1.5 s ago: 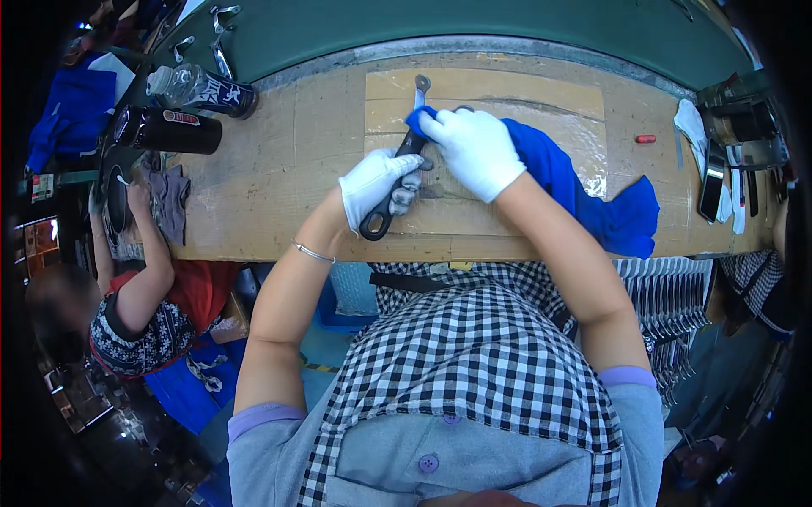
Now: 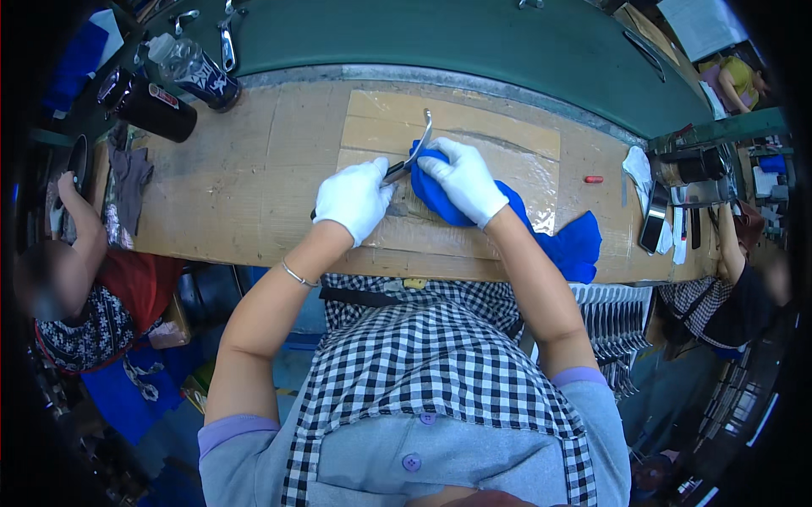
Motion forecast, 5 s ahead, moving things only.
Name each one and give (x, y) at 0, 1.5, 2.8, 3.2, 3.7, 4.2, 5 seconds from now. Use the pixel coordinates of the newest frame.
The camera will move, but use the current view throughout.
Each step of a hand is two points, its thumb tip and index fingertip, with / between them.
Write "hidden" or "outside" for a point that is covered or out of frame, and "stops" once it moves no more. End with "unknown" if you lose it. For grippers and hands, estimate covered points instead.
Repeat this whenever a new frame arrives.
blue cloth: (514, 213) (545, 225) (546, 199) (515, 209) (512, 158) (522, 217) (529, 216)
forked steel and black pan handle: (391, 172) (276, 134) (278, 144) stops
forked steel and black pan handle: hidden hidden (411, 176) (416, 169) (419, 160) (403, 181) (401, 177)
left hand: (390, 186)/(377, 178) (289, 125)/(277, 112) (364, 191)/(374, 181) (415, 201)/(399, 177) (412, 199)/(397, 163) (430, 133)/(417, 145) (430, 134)/(418, 140)
right hand: (423, 160)/(421, 155) (503, 151)/(508, 146) (538, 139)/(539, 130) (405, 146)/(417, 146) (427, 82)/(435, 87) (442, 134)/(451, 130) (455, 131)/(463, 125)

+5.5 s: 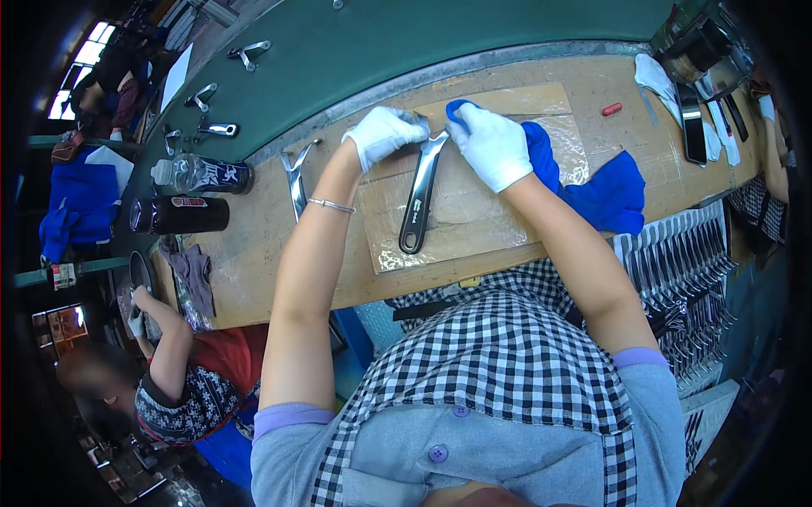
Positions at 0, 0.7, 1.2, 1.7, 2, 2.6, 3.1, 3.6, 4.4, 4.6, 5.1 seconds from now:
blue cloth: (558, 184) (564, 181) (561, 176) (544, 171) (529, 175) (526, 176) (536, 169) (534, 171) (534, 171) (542, 177) (531, 181)
forked steel and black pan handle: (421, 188) (421, 186) (403, 192) (398, 189) (396, 188) (396, 188) (381, 186) (389, 187) (390, 186) (388, 185) (399, 187)
left hand: (432, 128)/(425, 135) (418, 128)/(408, 132) (408, 195)/(423, 186) (412, 192)/(420, 195) (413, 191)/(415, 199) (414, 197)/(408, 206) (400, 189)/(401, 197) (406, 193)/(404, 203) (404, 191)/(412, 201) (404, 188)/(411, 200) (418, 193)/(412, 207)
right hand: (449, 125)/(457, 116) (456, 123)/(464, 115) (459, 151)/(451, 128) (439, 165)/(427, 157) (411, 151)/(414, 138) (406, 160)/(414, 143) (439, 168)/(447, 141) (395, 156)/(404, 144) (409, 140)/(410, 126) (439, 162)/(435, 145) (420, 164)/(412, 160)

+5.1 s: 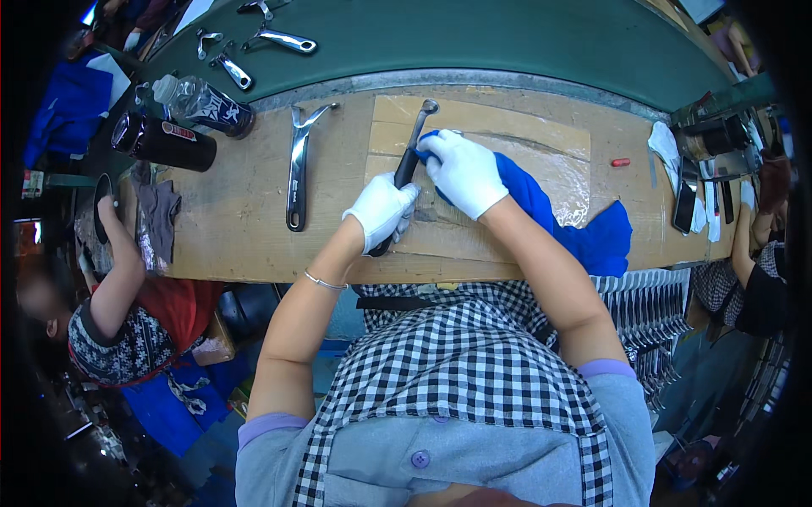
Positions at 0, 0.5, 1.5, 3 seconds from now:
blue cloth: (533, 205) (536, 202) (533, 199) (560, 179)
forked steel and black pan handle: (403, 175) (405, 169) (394, 169) (409, 191)
left hand: (422, 186)/(412, 198) (420, 186)/(410, 197) (412, 183)/(400, 195) (405, 206)/(389, 202)
right hand: (431, 158)/(423, 152) (433, 156)/(427, 150) (410, 140)/(422, 136) (484, 140)/(474, 128)

